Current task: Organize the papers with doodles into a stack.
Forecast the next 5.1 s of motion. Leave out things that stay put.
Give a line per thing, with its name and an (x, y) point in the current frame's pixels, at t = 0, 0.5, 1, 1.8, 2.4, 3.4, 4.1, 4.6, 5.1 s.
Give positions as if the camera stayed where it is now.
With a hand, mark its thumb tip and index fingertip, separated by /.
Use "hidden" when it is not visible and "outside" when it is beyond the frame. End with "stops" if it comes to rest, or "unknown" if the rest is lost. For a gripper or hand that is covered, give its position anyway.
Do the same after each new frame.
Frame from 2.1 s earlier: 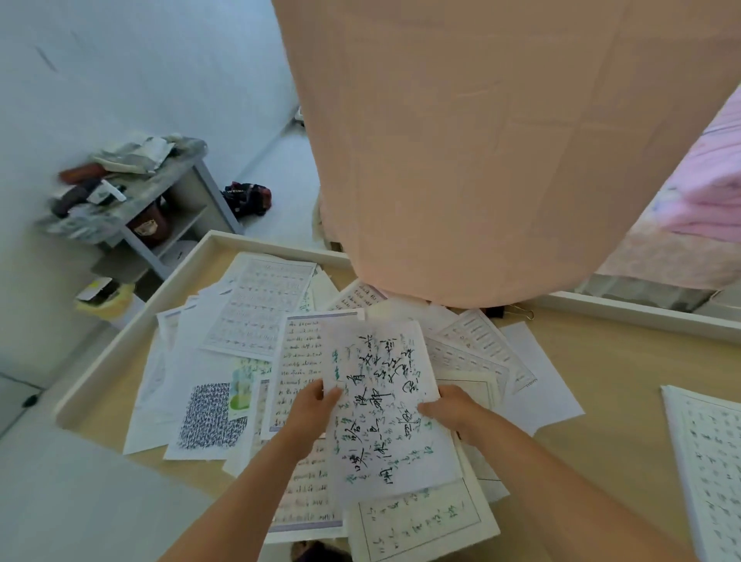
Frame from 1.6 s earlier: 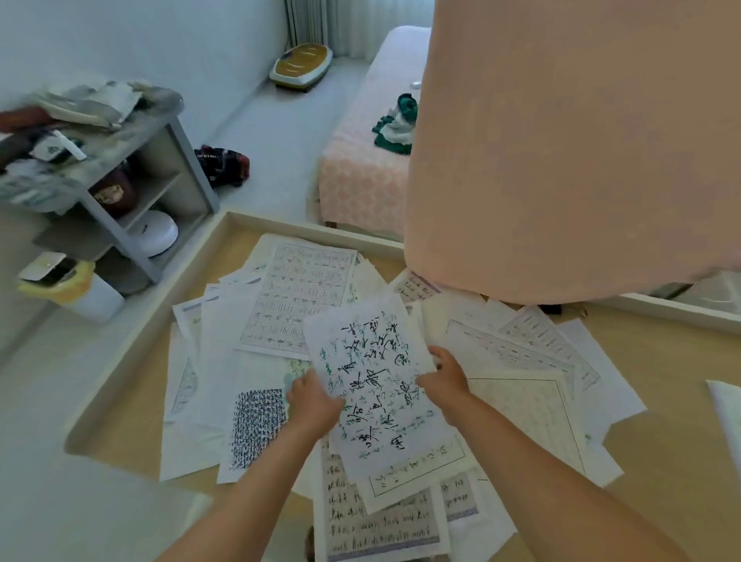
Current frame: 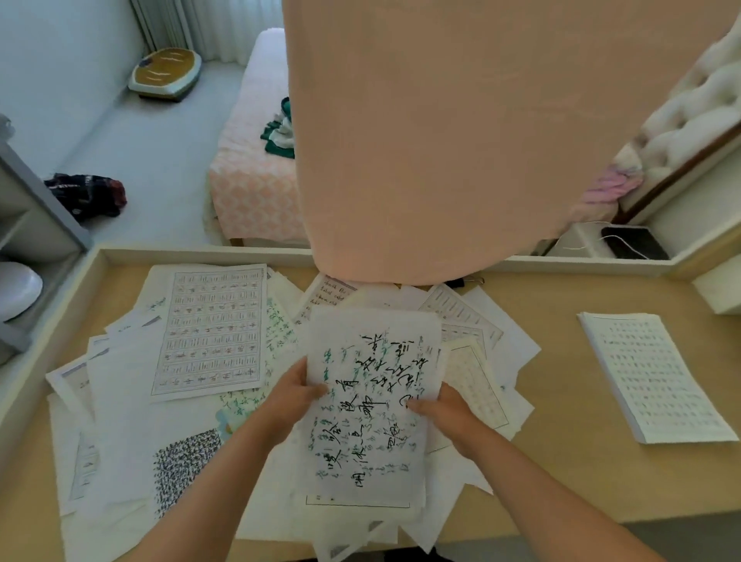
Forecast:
paper stack topped with black and green calligraphy: (368, 408) (476, 406) (482, 394) (453, 393) (367, 394) (274, 440) (245, 426) (281, 432) (335, 423)
white grid practice sheet: (213, 329) (213, 329) (213, 329) (213, 329) (213, 329) (213, 329) (213, 329) (213, 329) (265, 316)
cream sheet with thin border: (469, 380) (403, 391) (419, 340) hidden hidden hidden hidden hidden hidden
illustrated sheet with green writing: (269, 359) (269, 359) (269, 359) (269, 359) (269, 359) (269, 359) (269, 359) (269, 359) (323, 304)
left hand: (326, 391)/(332, 364) (403, 402)/(390, 345) (402, 342)/(397, 342) (430, 380)/(407, 372) (323, 376)/(309, 375) (223, 440)/(226, 416) (209, 440)/(194, 437) (233, 430)/(232, 421) (227, 354)/(211, 352)
right hand: (405, 402)/(410, 385) (507, 398)/(513, 397) (514, 389)/(514, 388) (488, 376)/(478, 362) (403, 386)/(404, 375) (359, 416)/(367, 395) (327, 423)/(331, 417) (314, 416)/(319, 399) (373, 416)/(371, 398)

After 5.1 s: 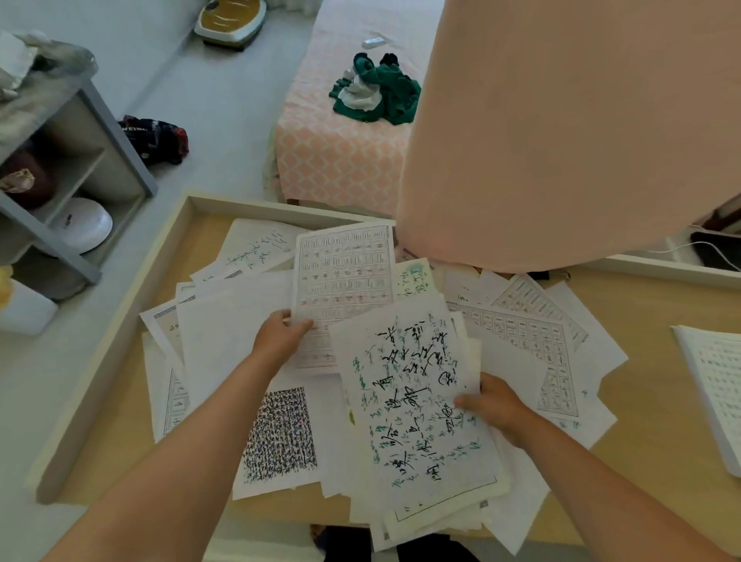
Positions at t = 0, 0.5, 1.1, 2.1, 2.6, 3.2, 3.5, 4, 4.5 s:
paper stack topped with black and green calligraphy: (412, 403) (391, 385) (406, 370) (547, 339) (551, 335) (569, 332) (564, 340) (625, 352) (640, 350)
illustrated sheet with green writing: (413, 280) (380, 281) (397, 248) (650, 232) hidden hidden hidden hidden hidden
left hand: (310, 319)/(291, 313) (338, 393)/(335, 385) (370, 338)/(351, 325) (549, 318)/(510, 276) (572, 336)/(543, 305) (554, 332)/(564, 314) (543, 348)/(532, 324) (640, 327)/(640, 324) (636, 335)/(625, 327)
right hand: (454, 402)/(452, 384) (427, 377)/(430, 367) (434, 380)/(440, 362) (613, 330)/(618, 285) (596, 345)/(605, 310) (627, 353)/(639, 326) (632, 362)/(639, 339) (705, 331)/(735, 289) (728, 349)/(725, 333)

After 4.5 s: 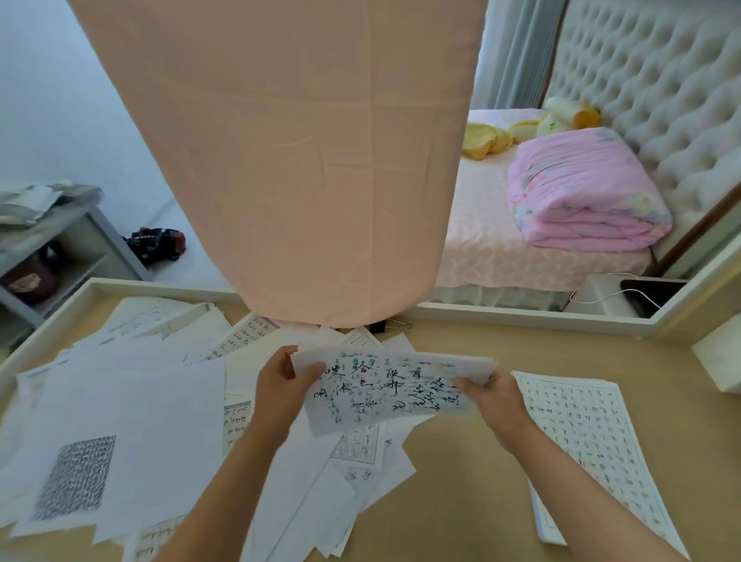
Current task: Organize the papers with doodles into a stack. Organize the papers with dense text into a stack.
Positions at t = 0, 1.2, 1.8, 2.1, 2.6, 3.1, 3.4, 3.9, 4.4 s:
paper stack topped with black and green calligraphy: (388, 388) (436, 393) (561, 446) (566, 458) (576, 448) stops
blank white sheet: hidden hidden hidden hidden hidden (169, 434) (161, 428) (178, 451) (175, 493)
blank white sheet: (295, 475) (295, 475) (295, 475) (295, 475) (295, 475) (295, 475) (291, 457) (289, 441) hidden
left hand: (322, 367)/(312, 360) (406, 359)/(409, 352) (526, 435)/(528, 432) (554, 455)/(531, 437) (478, 419)/(462, 397) (281, 435)/(268, 393) (196, 429)/(150, 404) (160, 454)/(135, 435) (161, 467)/(161, 464)
right hand: (452, 382)/(456, 367) (503, 386)/(542, 366) (644, 459)/(636, 430) (641, 472)/(646, 447) (545, 431)/(536, 412) (343, 432)/(343, 418) (304, 431)/(348, 395) (288, 423)/(289, 420) (237, 438)/(253, 432)

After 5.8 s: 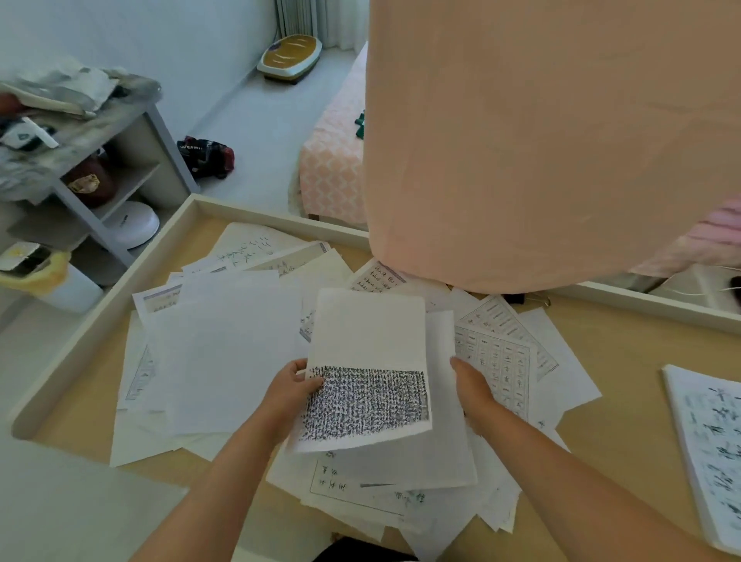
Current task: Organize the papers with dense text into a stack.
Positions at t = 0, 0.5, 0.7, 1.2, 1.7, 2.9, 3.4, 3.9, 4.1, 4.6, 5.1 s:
paper stack with dense black text block sheet: (368, 373) (446, 372) (480, 385) (469, 388) (436, 405) (367, 418) (406, 419) (446, 418) (436, 427) (435, 412) (543, 391)
character grid sheet with patterned border: (498, 369) (498, 369) (498, 369) (498, 369) (498, 369) (463, 382) hidden hidden hidden hidden hidden
lined character practice sheet: (509, 327) (509, 327) (509, 327) (509, 327) (509, 327) (509, 327) (509, 327) (509, 327) (509, 327) (509, 327) (456, 344)
left hand: (320, 380)/(318, 368) (393, 370)/(376, 352) (399, 368)/(387, 352) (367, 384)/(340, 372) (366, 394)/(353, 392) (315, 407)/(310, 394) (339, 405)/(333, 389) (324, 390)/(331, 384) (336, 367)/(352, 375) (386, 362)/(387, 341) (438, 370)/(422, 333)
right hand: (445, 360)/(449, 357) (475, 380)/(475, 354) (503, 379)/(500, 361) (493, 390)/(498, 371) (465, 396)/(458, 374) (442, 347)/(444, 334) (414, 405)/(419, 382) (467, 399)/(468, 379) (464, 405)/(464, 382) (463, 408)/(467, 379) (558, 410)/(560, 410)

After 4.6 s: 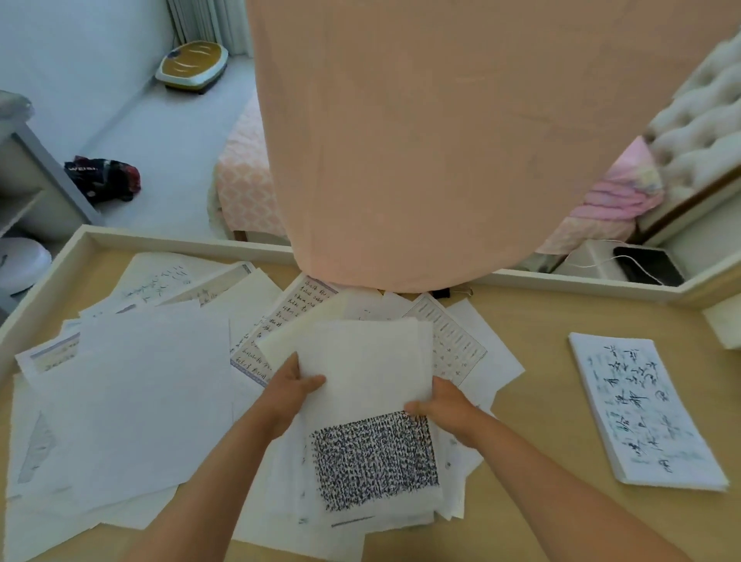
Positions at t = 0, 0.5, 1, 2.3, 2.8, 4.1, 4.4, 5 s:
paper stack with dense black text block sheet: (370, 423) (452, 388) (437, 390) (431, 388) (362, 414) (390, 419) (412, 424) (408, 417)
lined character practice sheet: (452, 342) (409, 340) hidden hidden hidden hidden hidden hidden
white sheet with green characters: (373, 307) (373, 307) (373, 307) (375, 364) hidden hidden hidden hidden
cream sheet with black character rows: hidden (419, 448) (419, 448) (419, 448) (448, 481) hidden hidden hidden
blank white sheet: (278, 504) (278, 504) (278, 504) (278, 504) (278, 504) (278, 504) (329, 453) (320, 438)
left hand: (323, 379)/(322, 356) (378, 375)/(359, 341) (405, 385)/(384, 386) (363, 371)/(359, 368) (341, 409)/(319, 401) (356, 383)/(342, 365) (345, 390)/(340, 367) (316, 392)/(308, 389)
right hand: (404, 409)/(404, 380) (489, 392)/(492, 391) (469, 386)/(474, 376) (463, 386)/(466, 374) (420, 397)/(419, 390) (428, 393)/(427, 379) (450, 403)/(450, 390) (446, 390)/(444, 376)

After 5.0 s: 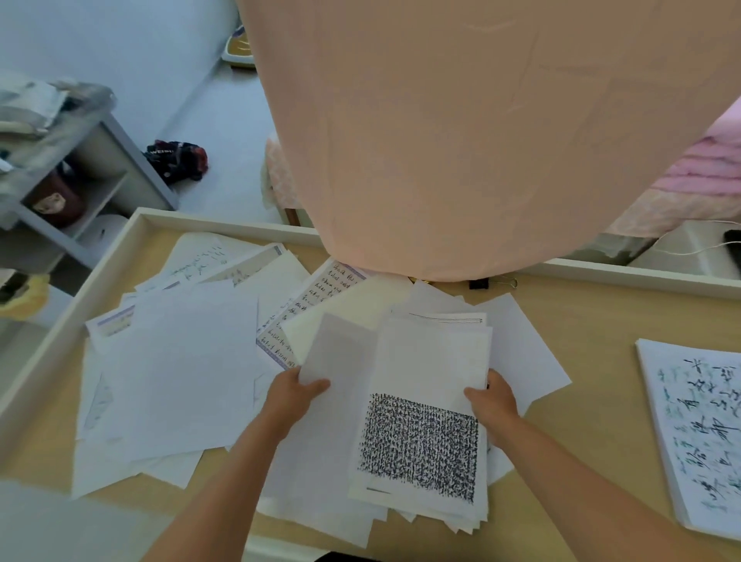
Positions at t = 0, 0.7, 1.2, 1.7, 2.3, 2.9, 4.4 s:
paper stack with dense black text block sheet: (426, 415) (415, 420) (521, 424) (525, 415) (442, 399) (455, 407) (452, 434)
blank white sheet: (324, 429) (404, 431) hidden hidden hidden hidden hidden
blank white sheet: (434, 299) (434, 299) (433, 358) (437, 366) (439, 402) hidden hidden
blank cream sheet: (347, 307) (347, 307) (347, 307) (347, 307) (347, 307) (365, 347) (378, 335)
left hand: (328, 381)/(321, 377) (379, 381)/(374, 368) (419, 360)/(411, 326) (429, 356)/(415, 342) (413, 393)/(411, 377) (354, 349)/(322, 304) (374, 330)/(382, 323)
right hand: (470, 392)/(470, 376) (477, 379)/(471, 385) (576, 425)/(581, 419) (572, 405)/(572, 396) (488, 382)/(493, 372) (497, 400)/(504, 391) (503, 431)/(509, 417)

